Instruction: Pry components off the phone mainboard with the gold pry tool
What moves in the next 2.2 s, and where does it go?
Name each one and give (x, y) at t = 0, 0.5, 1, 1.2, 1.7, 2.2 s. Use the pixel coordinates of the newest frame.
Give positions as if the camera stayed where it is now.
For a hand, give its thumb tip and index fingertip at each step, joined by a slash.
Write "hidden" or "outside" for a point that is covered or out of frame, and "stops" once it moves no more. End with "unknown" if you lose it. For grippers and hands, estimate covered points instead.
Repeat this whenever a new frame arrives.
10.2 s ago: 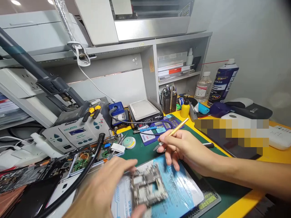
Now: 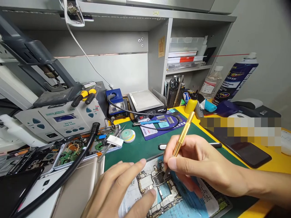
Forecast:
phone mainboard: hidden hidden (159, 185) (165, 179) (169, 175) (171, 175)
right hand: (164, 160)/(170, 165) (166, 161)/(172, 167) (167, 157)/(170, 161) (167, 151)/(169, 153) stops

